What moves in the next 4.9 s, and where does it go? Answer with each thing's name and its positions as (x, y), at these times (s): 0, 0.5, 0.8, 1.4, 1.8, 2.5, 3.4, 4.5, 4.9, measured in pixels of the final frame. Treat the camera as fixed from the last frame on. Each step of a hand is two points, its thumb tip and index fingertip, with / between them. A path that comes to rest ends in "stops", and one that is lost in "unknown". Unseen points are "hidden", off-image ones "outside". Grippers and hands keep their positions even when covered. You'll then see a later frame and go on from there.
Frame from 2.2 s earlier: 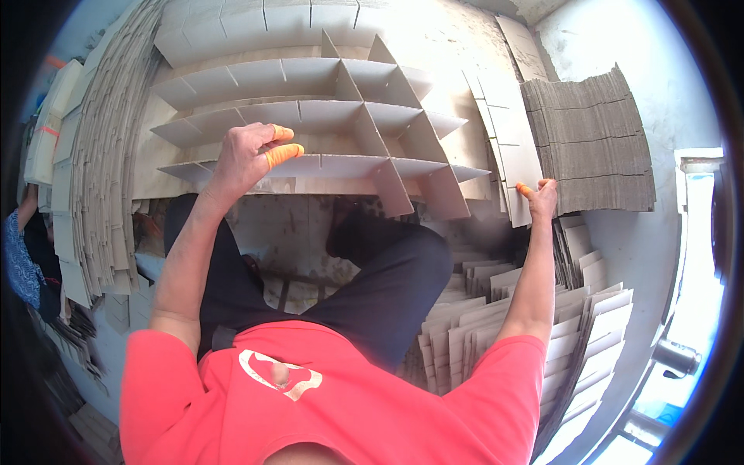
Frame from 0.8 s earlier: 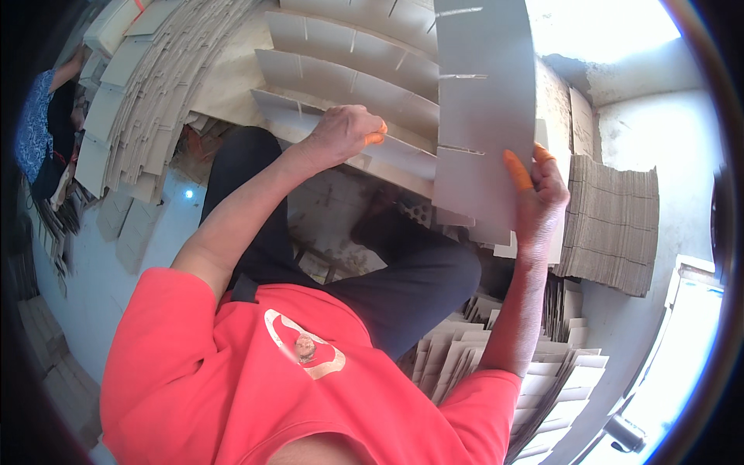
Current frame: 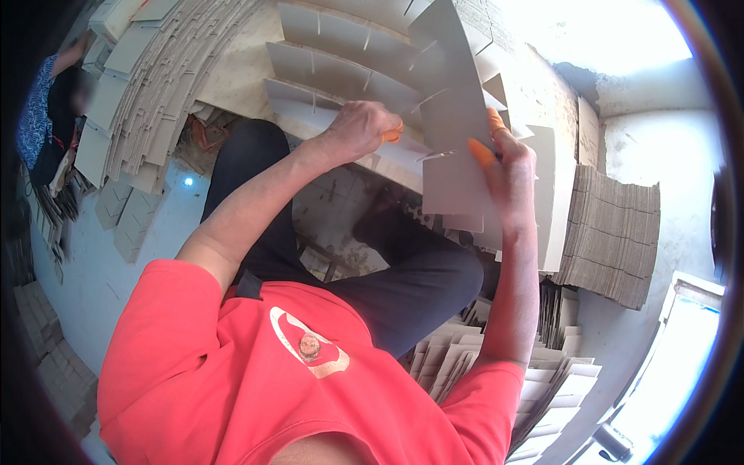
cardboard divider grid: (386, 93) (405, 109) (407, 116) (409, 116) (395, 98) (370, 84) (407, 100) (381, 81) (339, 56)
short slotted cardboard strip: (456, 119) (424, 133) (424, 133) (424, 133) (424, 133) (424, 133) (424, 133) hidden hidden
short slotted cardboard strip: hidden (542, 195) (541, 193) (559, 189) (497, 122) (396, 86) (364, 97) (358, 161) (358, 161)
short slotted cardboard strip: hidden hidden hidden hidden hidden (542, 196) (542, 196) (452, 69) (359, 52)
left hand: (396, 137)/(393, 129) (398, 138)/(402, 125) (396, 145)/(405, 118) (385, 134)/(390, 103) (347, 120)/(350, 106) (354, 114)/(350, 107) (363, 119)/(361, 111) (305, 102)/(311, 78) (301, 94)/(310, 92)
right hand: (476, 140)/(484, 117) (472, 141)/(475, 129) (536, 220)/(558, 221) (572, 211)/(574, 217) (522, 154)/(559, 117) (430, 101)/(449, 65) (384, 107)/(393, 102) (480, 107)/(517, 69) (381, 69)/(397, 29)

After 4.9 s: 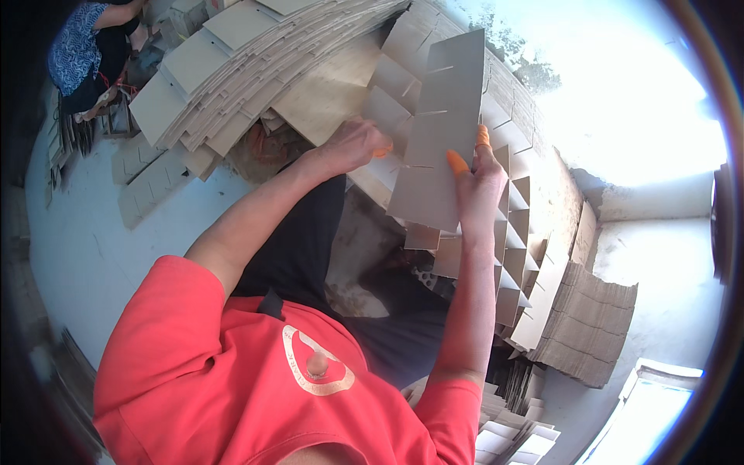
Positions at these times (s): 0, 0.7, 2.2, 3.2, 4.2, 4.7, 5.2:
cardboard divider grid: (409, 122) (453, 163) (457, 165) (197, 31) stops
short slotted cardboard strip: (442, 134) (411, 132) hidden hidden hidden hidden hidden
left hand: (375, 146)/(382, 148) (379, 146)/(386, 149) (427, 144)/(458, 128) (312, 234)/(307, 189) unknown
right hand: (457, 157)/(479, 129) (421, 131)/(426, 122) (470, 203)/(492, 185) (421, 281)/(433, 267) (413, 256)/(424, 242) (396, 241)/(405, 234) (399, 268)/(412, 250)

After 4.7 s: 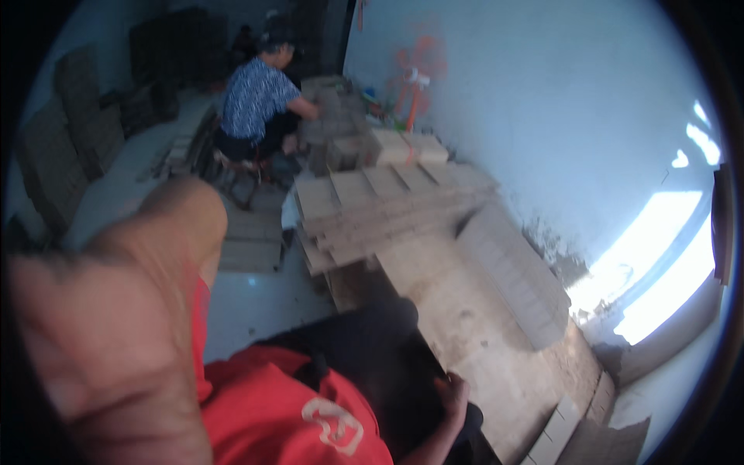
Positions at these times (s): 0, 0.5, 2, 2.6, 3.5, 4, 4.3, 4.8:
stack of long slotted cardboard strips: (514, 273) (514, 273) (509, 273) (510, 285) (496, 268) (495, 266) (495, 268) (509, 280)
reddish brick: hidden hidden hidden (532, 266) (532, 266) (529, 263) (538, 283) hidden
right hand: (433, 382)/(440, 380) (425, 410)/(440, 400) (544, 273)/(546, 282) (545, 295)/(544, 302) (537, 275)/(551, 265) (538, 283)/(540, 266) (547, 302)/(542, 288) (563, 319)/(575, 305)

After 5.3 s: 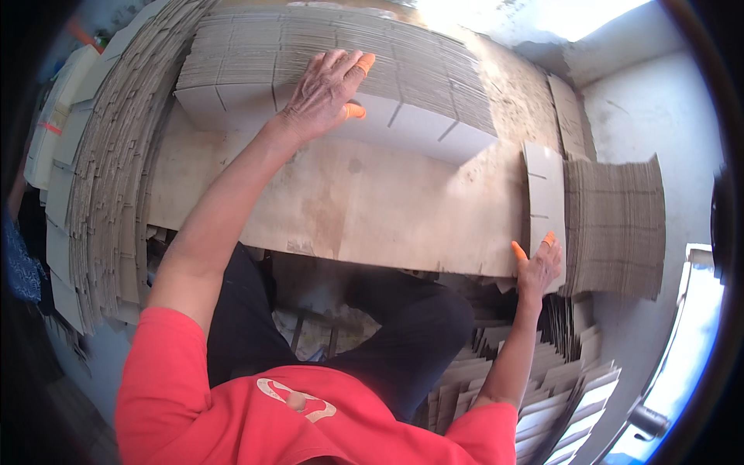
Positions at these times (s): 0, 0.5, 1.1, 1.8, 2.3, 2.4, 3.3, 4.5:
stack of long slotted cardboard strips: (331, 81) (347, 91) stops
short slotted cardboard strip: (544, 212) (540, 216) (541, 217) (560, 175) (515, 141) (508, 144) (480, 160) (491, 146)
long slotted cardboard strip: hidden hidden (337, 112) (333, 111) (324, 160) (322, 165) (320, 221) (349, 228)
left hand: (359, 112)/(371, 60) (388, 118)/(395, 59) (384, 112)/(396, 72) (393, 102)/(397, 89) (401, 164)/(405, 164) (406, 171)/(409, 172) (430, 236)/(425, 222) (406, 112)/(409, 111)
right hand: (518, 246)/(552, 234) (537, 252)/(563, 252) (539, 264)/(560, 256) (563, 238)/(577, 221) (519, 216)/(543, 192) (512, 217)/(537, 192) (474, 233)/(503, 206) (476, 233)/(511, 210)

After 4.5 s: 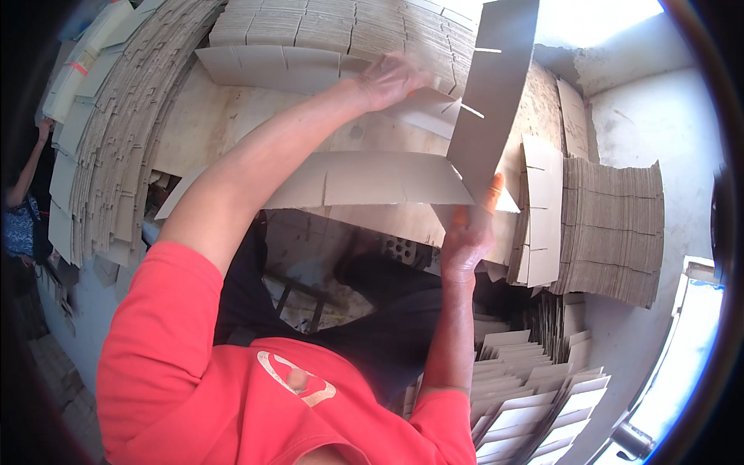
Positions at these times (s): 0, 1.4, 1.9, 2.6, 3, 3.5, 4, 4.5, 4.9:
short slotted cardboard strip: (486, 116) (474, 143) (465, 147) (456, 184) (466, 185) (466, 176) (459, 190) (462, 143) (462, 143)
long slotted cardboard strip: (343, 180) (347, 199) (343, 204) (342, 224) (348, 224) (348, 221) (344, 216) (360, 212) (360, 212)
long slotted cardboard strip: (331, 76) (351, 154) (350, 159) (354, 172) (358, 169) (356, 172) (350, 169) (353, 157) (353, 157)
long slotted cardboard strip: hidden (325, 67) (335, 74) (344, 112) (345, 123) (347, 114) (348, 119) (323, 98) (323, 98)
left hand: (409, 84)/(412, 83) (412, 73)/(416, 69) (414, 79)/(414, 80) (419, 118)/(418, 116) (435, 134)/(418, 124) (373, 110)/(374, 101) (384, 99)/(388, 89) (336, 132)/(350, 97) (306, 164)/(310, 129)
right hand: (467, 200)/(502, 176) (443, 228)/(480, 205) (451, 243)/(480, 208) (463, 272)/(475, 229) (486, 270)/(492, 228) (484, 266)/(491, 230) (494, 267)/(496, 222) (552, 234)/(567, 224) (523, 247)/(552, 241)

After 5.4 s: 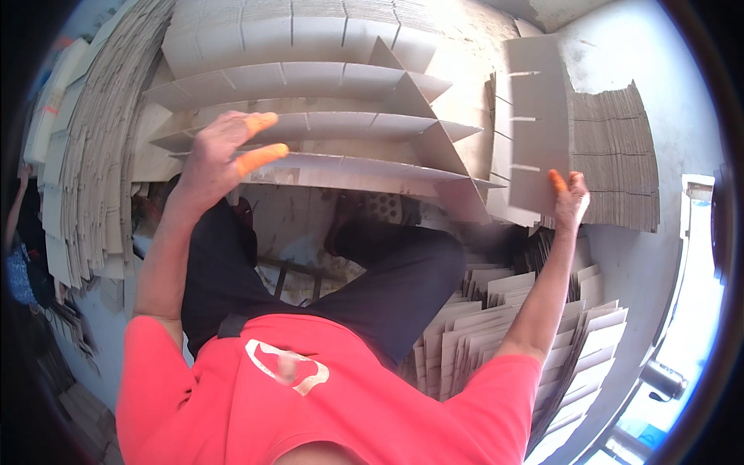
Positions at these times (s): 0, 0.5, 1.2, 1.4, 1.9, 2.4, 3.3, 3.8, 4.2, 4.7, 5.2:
long slotted cardboard strip: (325, 171) (302, 172) (298, 167) (301, 168) (300, 165) (297, 158) (326, 175) (326, 174) (323, 172) (308, 169) (299, 167)
short slotted cardboard strip: (538, 126) (422, 108) (389, 110) (390, 116) (389, 117) (393, 116) (382, 135) stops
short slotted cardboard strip: hidden hidden (511, 143) (511, 143) (511, 143) (511, 143) (511, 143) (509, 147) (505, 146) (515, 76) (272, 141)
left hand: (275, 154)/(273, 118) (327, 171)/(328, 153) (340, 163)/(334, 156) (345, 165)/(340, 158) (344, 165)/(338, 158) (365, 159)/(366, 143) (353, 176)/(350, 146) (319, 169)/(314, 143) (313, 165)/(305, 137) (299, 169)/(293, 148) (300, 165)/(294, 160)
right hand: (552, 175)/(563, 176) (476, 167)/(489, 113) (418, 146)/(419, 120) (416, 163)/(419, 124) (405, 130)/(413, 145) (441, 168)/(416, 107) (518, 151)/(536, 147) (507, 185)/(532, 177) (530, 167)/(539, 181) (563, 127)/(577, 112) (401, 130)/(413, 136)

